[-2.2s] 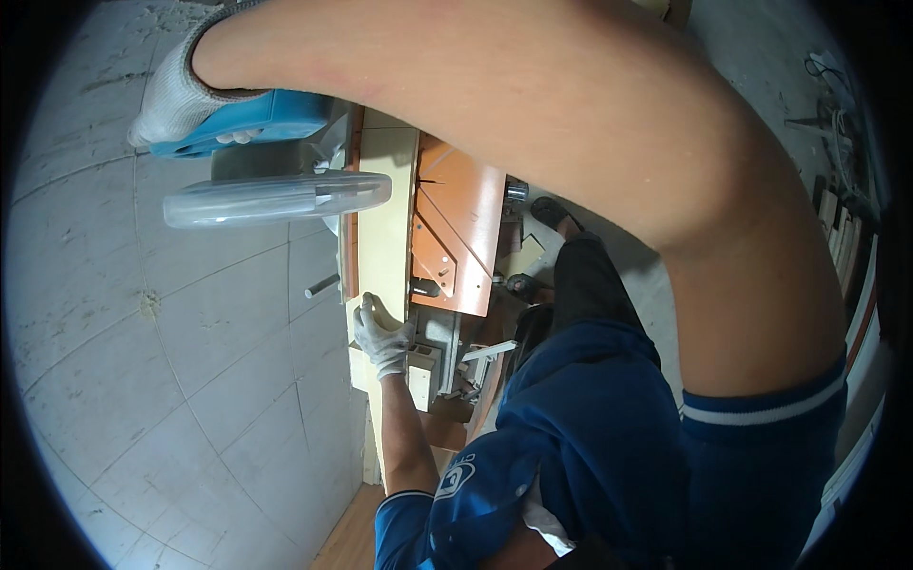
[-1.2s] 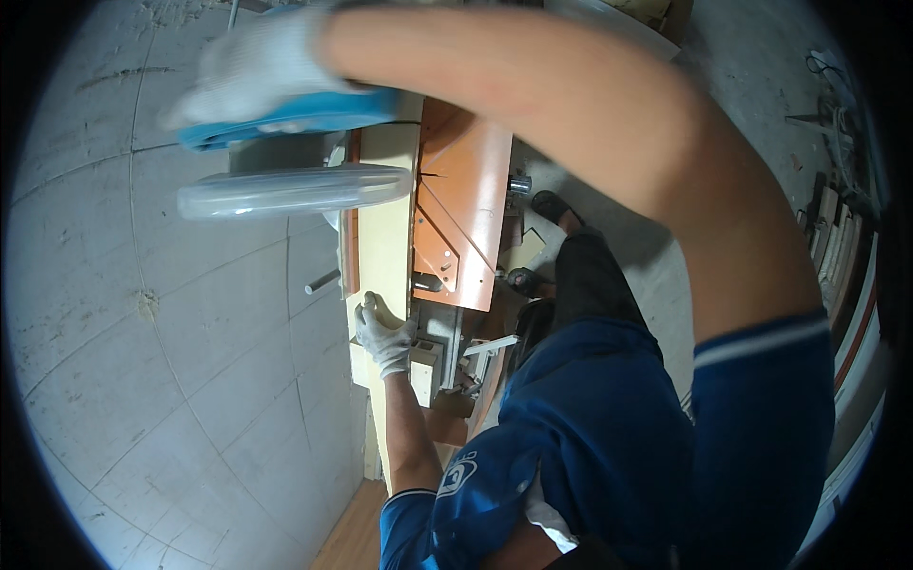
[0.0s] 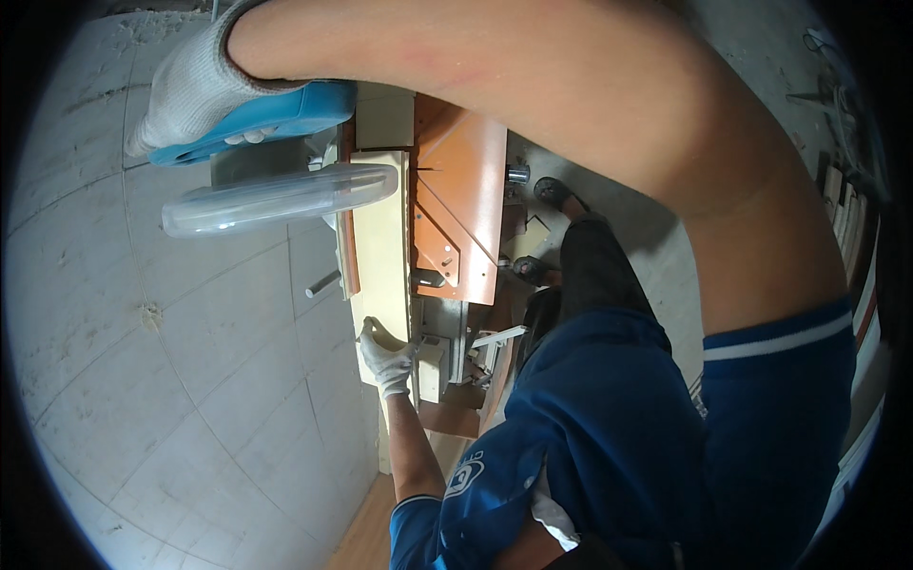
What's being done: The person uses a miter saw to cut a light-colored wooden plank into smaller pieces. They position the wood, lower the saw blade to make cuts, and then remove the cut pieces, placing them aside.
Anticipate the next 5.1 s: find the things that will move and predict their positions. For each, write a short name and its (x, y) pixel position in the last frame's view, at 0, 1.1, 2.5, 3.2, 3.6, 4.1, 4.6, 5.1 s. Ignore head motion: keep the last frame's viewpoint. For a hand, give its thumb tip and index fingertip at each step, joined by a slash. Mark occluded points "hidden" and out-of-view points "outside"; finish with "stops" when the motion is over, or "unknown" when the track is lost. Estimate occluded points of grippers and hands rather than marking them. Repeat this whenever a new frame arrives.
miter saw head with blue handle: (268, 150) (263, 147) (262, 161) (266, 164) (277, 161) (305, 163) (271, 151) (263, 151)
long cream wooden plank: (385, 313) (383, 291) (384, 300) (384, 297) (386, 296) (381, 319) (389, 302) (387, 301)
left hand: (417, 337)/(370, 319) (413, 313)/(365, 297) (414, 327)/(367, 309) (414, 317)/(367, 302) (416, 316)/(369, 301) (417, 346)/(362, 324) (415, 332)/(374, 310) (413, 330)/(372, 309)
right hand: (135, 156)/(175, 144) (139, 152)/(181, 129) (136, 172)/(190, 148) (142, 171)/(196, 154) (148, 169)/(199, 137) (275, 146)/(325, 137) (136, 162)/(185, 147) (137, 159)/(200, 138)

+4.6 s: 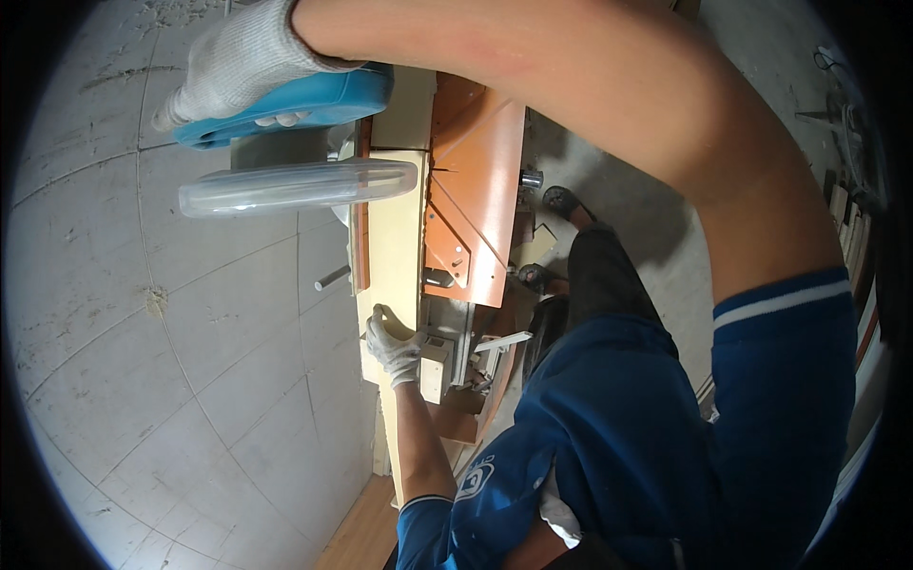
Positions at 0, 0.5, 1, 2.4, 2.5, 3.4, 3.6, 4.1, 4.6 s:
miter saw head with blue handle: (290, 140) (282, 140) (276, 144) (295, 164) (273, 166) (279, 148) (274, 161) (279, 172) (232, 201)
left hand: (418, 331)/(379, 308) (417, 329)/(377, 306) (417, 316)/(376, 296) (418, 353)/(371, 328) (418, 351)/(374, 327) (412, 322)/(372, 301) (408, 318)/(363, 296) (423, 330)/(370, 308) (420, 326)/(371, 298)
right hand: (156, 140)/(204, 131) (157, 137)/(219, 123) (154, 144)/(224, 125) (205, 156)/(292, 145) (154, 174)/(238, 151) (157, 151)/(225, 126) (153, 161)/(219, 134) (146, 178)/(224, 136) (130, 205)/(191, 170)

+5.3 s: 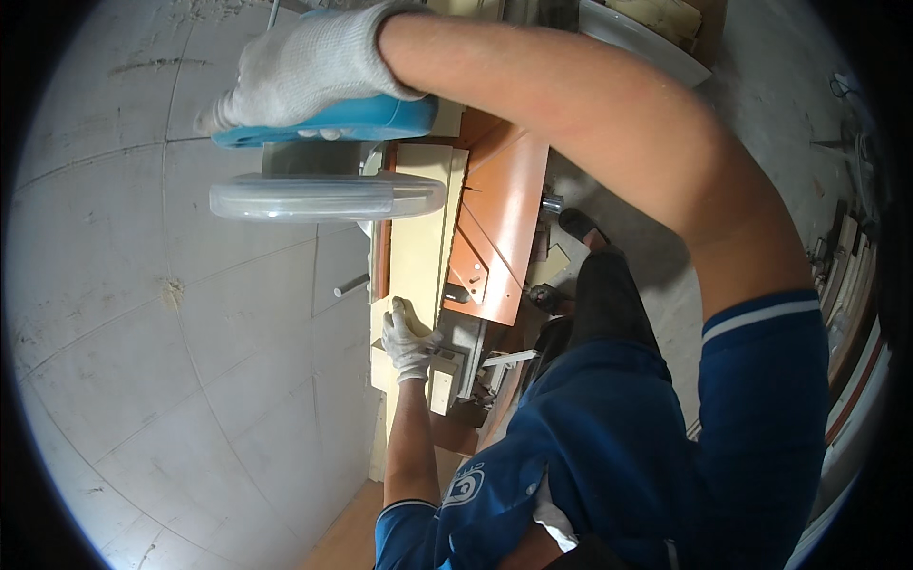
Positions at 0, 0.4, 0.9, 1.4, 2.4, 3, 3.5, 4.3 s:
miter saw head with blue handle: (325, 150) (325, 161) (344, 153) (369, 169) (324, 157) (337, 159) (339, 156) (250, 148)
long cream wooden plank: (414, 296) (408, 295) (413, 287) (406, 306) (407, 302) (411, 302) (411, 301) (399, 320)
right hand: (203, 138)/(274, 128) (221, 141)/(269, 130) (249, 131)/(316, 128) (370, 158)/(402, 152) (216, 149)/(271, 143) (231, 140)/(283, 126) (231, 148)/(280, 119) (450, 120)/(471, 133)

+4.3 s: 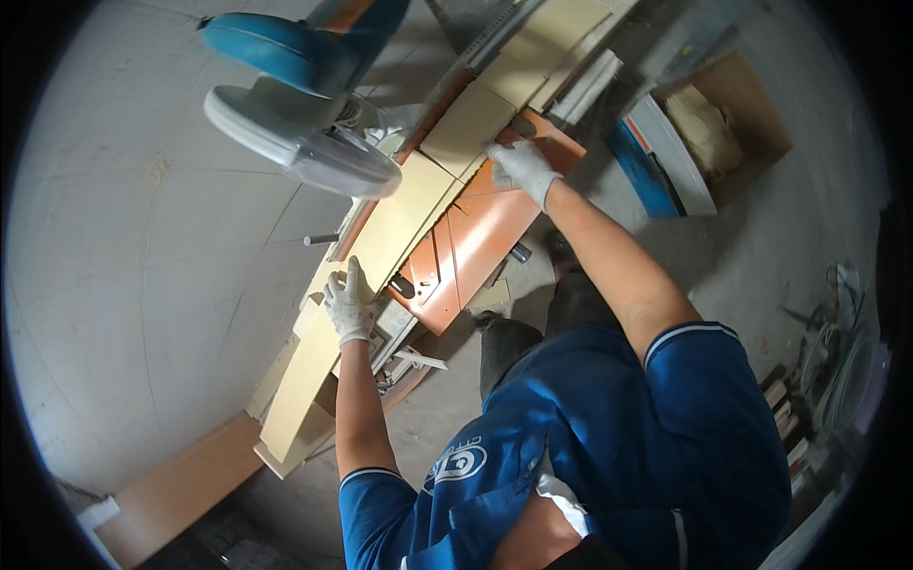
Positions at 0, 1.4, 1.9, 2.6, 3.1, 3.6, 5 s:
long cream wooden plank: (349, 282) (341, 291) (357, 288) (343, 318) (362, 286) stops
bunch of short cream wood pieces: (506, 83) (552, 44) (523, 63) (522, 88) (514, 86) (518, 74) (743, 86)
left hand: (372, 306)/(354, 258) (377, 280)/(356, 243) (392, 280)/(368, 255) (387, 303)/(341, 280) (512, 160)/(469, 159) (473, 122)/(452, 130) (724, 85)/(666, 55)
right hand: (480, 143)/(489, 161) outside outside (559, 34)/(558, 39) (549, 31)/(551, 35) (542, 26)/(542, 25) (768, 43)/(767, 29)

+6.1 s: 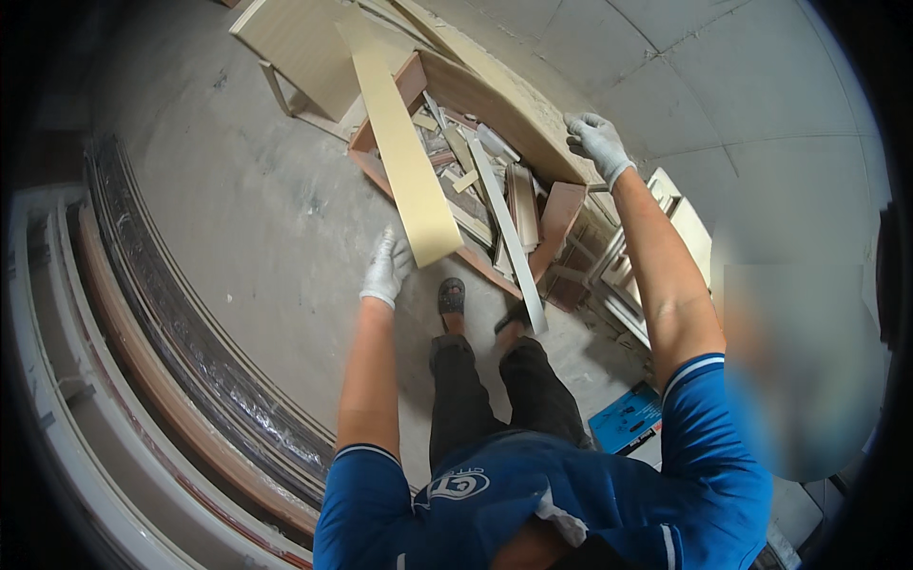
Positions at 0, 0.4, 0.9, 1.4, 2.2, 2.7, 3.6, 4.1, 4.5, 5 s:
long cream wooden plank: (402, 154) (398, 129) (389, 103) (394, 98) (405, 79) (437, 36) (604, 324) (648, 300) (648, 273) (659, 265)
long cream wooden plank: (471, 64) (493, 56) (493, 66) (486, 20) (389, 30) outside (659, 349) (712, 340) (705, 306) (708, 310)
left hand: (390, 229)/(395, 232) (433, 166)/(431, 161) (445, 143)/(450, 155) (428, 135)/(436, 137) (448, 98)/(459, 103) (381, 12)/(431, 18) (657, 388)/(648, 347) (699, 342)/(701, 331) (686, 303)/(673, 296) (672, 305)/(730, 249)
right hand: (565, 115)/(565, 122) (551, 92)/(560, 93) (533, 117)/(541, 113) (513, 37)/(521, 40) (400, 45)/(436, 17) (476, 22)/outside (720, 407)/(748, 382) (718, 443)/(749, 414) (726, 405)/(753, 375) (722, 380)/(749, 341)

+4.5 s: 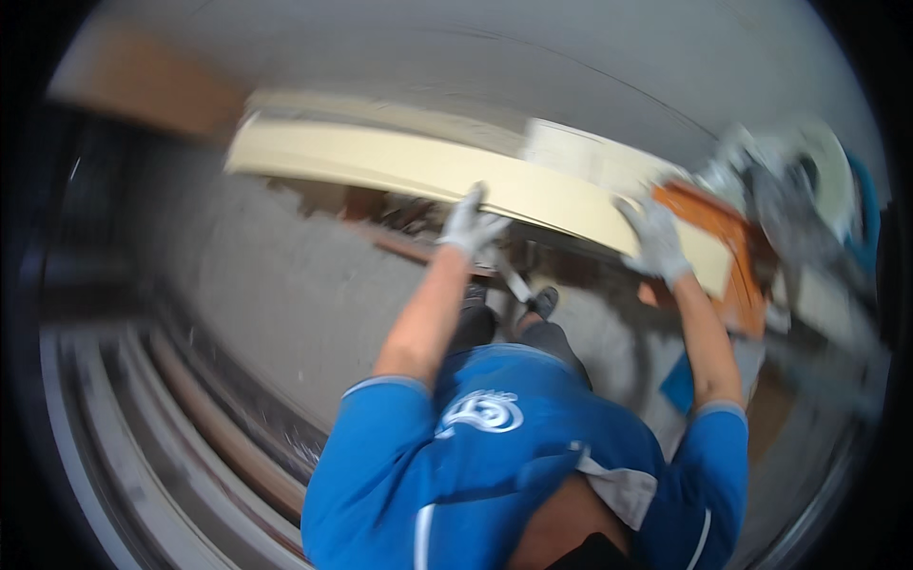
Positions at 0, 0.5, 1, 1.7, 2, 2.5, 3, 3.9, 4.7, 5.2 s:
long cream wooden plank: (492, 192) (547, 180) (547, 170) (568, 180) (571, 178) (567, 171) (549, 166) (653, 182) (676, 190) (677, 190)
long cream wooden plank: (496, 180) (591, 187) (598, 181) (615, 194) (615, 196) (607, 187) (590, 180) (667, 187) (686, 192) (686, 192)
left hand: (477, 188)/(487, 192) (469, 196)/(498, 129) (463, 182)/(484, 129) (467, 185)/(489, 132) (471, 185)/(494, 131) (419, 181)/(439, 114) (398, 151)/(411, 108) (474, 158)/(496, 114) (531, 177)/(547, 142) (528, 172)/(545, 136)
right hand: (629, 254)/(622, 204) (632, 238)/(625, 183) (626, 234)/(618, 177) (633, 236)/(626, 180) (634, 237)/(628, 180) (662, 219)/(651, 228) (646, 200)/(630, 201) (712, 223)/(721, 240) (721, 230)/(731, 241) (725, 233)/(735, 244)

